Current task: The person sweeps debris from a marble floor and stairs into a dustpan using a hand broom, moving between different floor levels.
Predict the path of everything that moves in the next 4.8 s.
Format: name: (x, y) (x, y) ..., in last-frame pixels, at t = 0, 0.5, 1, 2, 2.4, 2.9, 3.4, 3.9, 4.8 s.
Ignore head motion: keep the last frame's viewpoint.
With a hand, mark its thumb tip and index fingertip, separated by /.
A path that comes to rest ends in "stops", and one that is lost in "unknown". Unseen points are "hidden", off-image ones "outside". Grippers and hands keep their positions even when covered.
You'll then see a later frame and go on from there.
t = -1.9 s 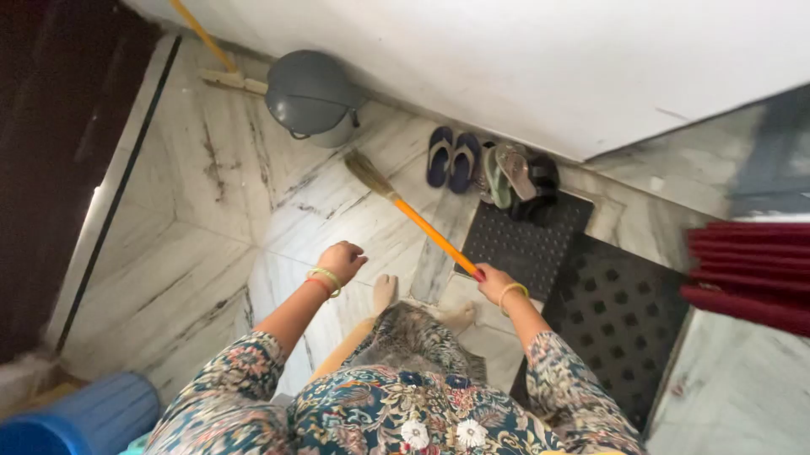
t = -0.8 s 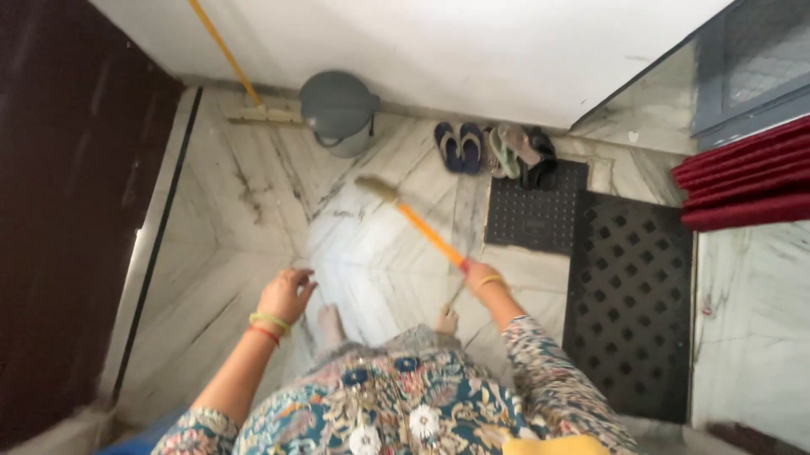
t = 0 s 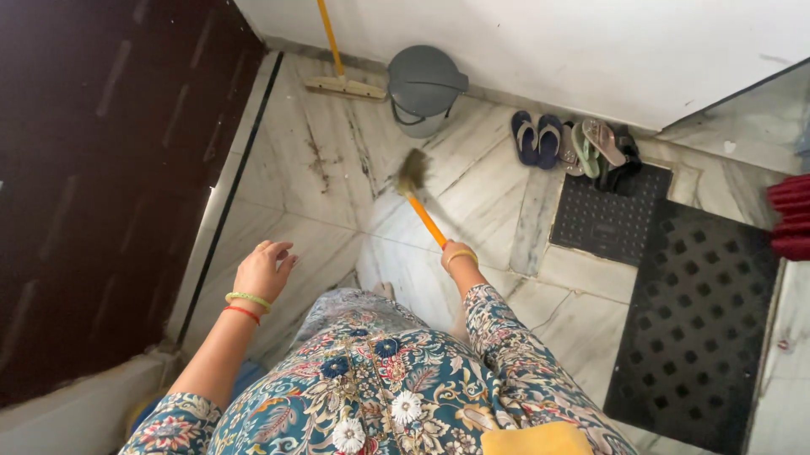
grass broom with orange handle: (421, 211) (506, 202) (403, 198) (356, 203) (436, 190) (434, 196) (351, 159) (371, 170) (339, 130)
left hand: (293, 259)/(289, 248) (276, 269)/(272, 259) (263, 284)/(258, 276) (238, 293)/(230, 286) (254, 268)/(247, 261) (283, 248)/(277, 240) (283, 233)/(275, 228) (268, 222)/(260, 217) (354, 149)/(355, 154)
right hand: (448, 250)/(449, 248) (512, 251)/(522, 244) (431, 235)/(434, 231) (387, 245)/(395, 238) (479, 252)/(484, 236) (451, 234)/(454, 231) (396, 201)/(399, 193) (403, 200)/(409, 193) (361, 149)/(362, 155)

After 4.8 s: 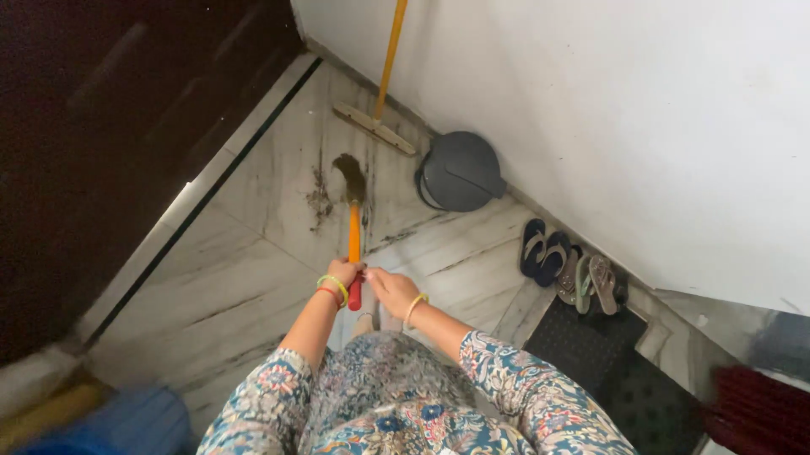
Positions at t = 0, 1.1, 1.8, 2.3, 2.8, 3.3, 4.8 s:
grass broom with orange handle: (354, 227) (367, 199) (348, 214) (335, 227) (341, 212) (341, 224) (371, 188)
black dustpan: hidden (443, 172) (443, 172) (443, 172) (439, 158) (431, 176) (255, 206)
left hand: (364, 260)/(362, 258) (385, 234)/(388, 231) (347, 261)/(355, 252) (332, 282)/(340, 271) (313, 227)/(323, 226) (341, 226)/(337, 216) (280, 256)/(281, 238)
right hand: (374, 280)/(371, 279) (482, 194)/(478, 177) (517, 203)/(522, 197) (464, 206)/(474, 196) (431, 156)/(446, 147) (407, 192)/(406, 181) (386, 214)/(387, 203)

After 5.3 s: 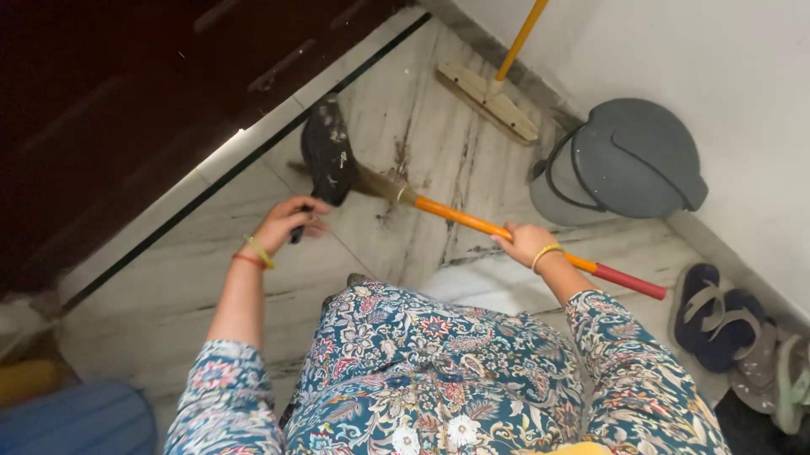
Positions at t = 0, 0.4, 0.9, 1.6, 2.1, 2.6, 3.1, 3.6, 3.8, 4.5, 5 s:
grass broom with orange handle: (462, 219) (518, 260) (503, 200) (501, 154) (515, 218) (573, 231) (539, 252) (523, 198) (506, 230) (515, 255) (535, 162)
black dustpan: (325, 154) (311, 162) (305, 159) (345, 217) (358, 177) (352, 188) (367, 182) (331, 197) (337, 189) (324, 212) (326, 191)
left hand: (307, 215)/(320, 208) (276, 227)/(282, 212) (285, 224)/(292, 217) (313, 245)/(323, 251) (342, 208)/(340, 211) (316, 224)/(317, 228) (343, 216)/(344, 218) (299, 235)/(302, 239) (313, 225)/(313, 229) (291, 245)/(289, 249) (298, 234)/(301, 240)
right hand: (492, 238)/(506, 235) (534, 272)/(547, 263) (519, 217)/(535, 221) (506, 175)/(523, 170) (549, 245)/(557, 226) (598, 271)/(615, 253) (558, 285)/(574, 258) (536, 228)/(550, 211) (533, 256)/(540, 237) (532, 282)/(541, 259) (561, 200)/(581, 177)

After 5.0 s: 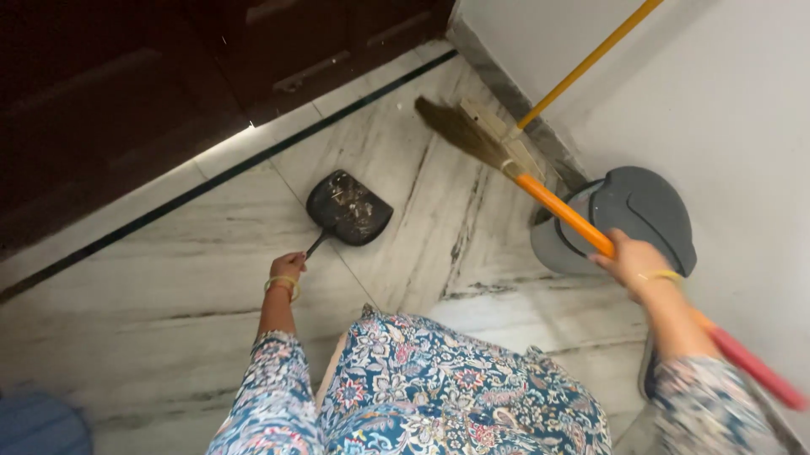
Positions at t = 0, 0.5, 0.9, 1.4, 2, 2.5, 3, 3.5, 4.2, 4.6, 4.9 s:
grass broom with orange handle: (570, 217) (466, 184) (508, 233) (430, 148) (493, 152) (518, 201) (511, 242) (537, 249) (501, 286) (459, 224) (522, 244)
black dustpan: (347, 210) (295, 225) (321, 189) (303, 209) (294, 211) (307, 207) (302, 254) (325, 238) (236, 183) (246, 185) (255, 188)
left hand: (306, 250)/(307, 256) (260, 268)/(261, 276) (292, 224)/(290, 231) (270, 255)/(274, 262) (253, 251)/(254, 258) (270, 247)/(271, 254) (252, 293)/(254, 295) (287, 284)/(288, 287) (198, 275)/(207, 274) (211, 278)/(221, 275) (211, 279)/(221, 276)
right hand: (594, 259)/(612, 240) (491, 212)/(491, 197) (544, 259)/(539, 235) (453, 166)/(447, 146) (508, 178)/(510, 155) (559, 230)/(554, 200) (524, 258)/(521, 238) (583, 280)/(574, 251) (531, 296)/(505, 283) (487, 245)/(474, 224) (541, 275)/(540, 251)

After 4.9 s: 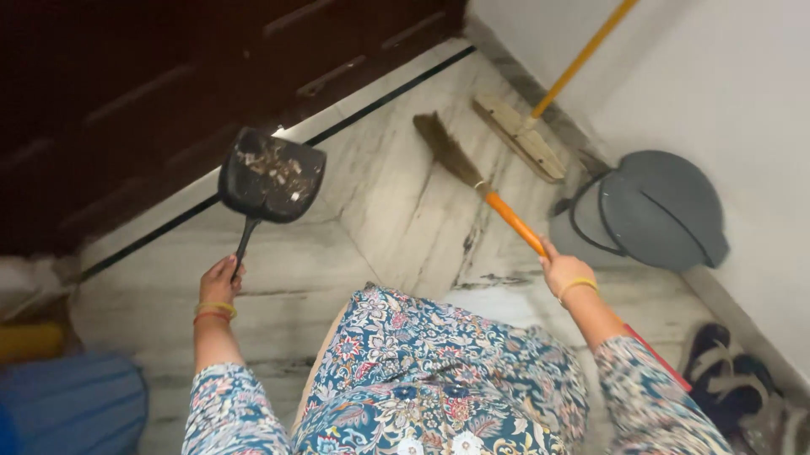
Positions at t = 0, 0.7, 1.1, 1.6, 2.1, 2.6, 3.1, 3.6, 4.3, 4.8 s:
grass broom with orange handle: (525, 231) (545, 230) (636, 298) (515, 237) (540, 247) (535, 230) (535, 230) (535, 230) (537, 231) outside
black dustpan: (271, 179) (302, 179) (334, 189) (345, 204) (396, 177) (471, 168) (492, 178) (493, 179) (468, 178) (479, 189)
grey lidded dustbin: (645, 212) (645, 212) (645, 212) (645, 212) (645, 212) (647, 212) (738, 324) (740, 341) stops
left hand: (234, 258)/(242, 256) (256, 241)/(264, 245) (287, 236)/(291, 247) (294, 243)/(296, 254) (335, 214)/(335, 226) (394, 204)/(393, 217) (414, 206)/(417, 212) (419, 207)/(422, 211) (399, 213)/(402, 222) (403, 213)/(407, 217)
right hand: (541, 261)/(542, 237) (550, 243)/(552, 222) (638, 299)/(639, 305) (514, 248)/(520, 231) (555, 295)/(564, 280) (685, 255)/(658, 244) (772, 372)/(749, 359) (660, 338)/(657, 340) (547, 263)/(558, 257) (753, 325)/(764, 310)

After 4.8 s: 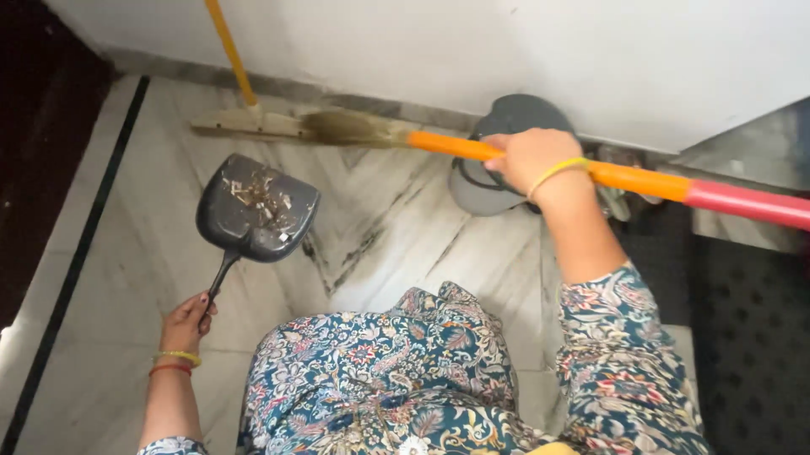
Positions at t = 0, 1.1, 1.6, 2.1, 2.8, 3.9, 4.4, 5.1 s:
grass broom with orange handle: (532, 162) (504, 233) (368, 268) (486, 215) (288, 220) (184, 230) (199, 239) (239, 241)
black dustpan: (256, 211) (242, 209) (157, 262) (130, 301) (144, 148) (140, 120) (179, 132) (220, 133)
floor squeegee with yellow handle: (254, 107) (254, 107) (254, 107) (254, 107) (254, 107) (300, 98) (392, 125) (383, 138)
left hand: (205, 296)/(215, 293) (198, 290)/(207, 295) (137, 352)/(149, 354) (122, 392)/(132, 391) (200, 245)/(196, 239) (207, 212)/(197, 212) (229, 223)/(223, 223) (266, 222)/(261, 220)
right hand: (487, 165)/(487, 145) (481, 229)/(488, 222) (362, 264)/(359, 258) (476, 205)/(481, 204) (317, 229)/(317, 215) outside (423, 29)/(431, 26) (329, 252)/(331, 229)

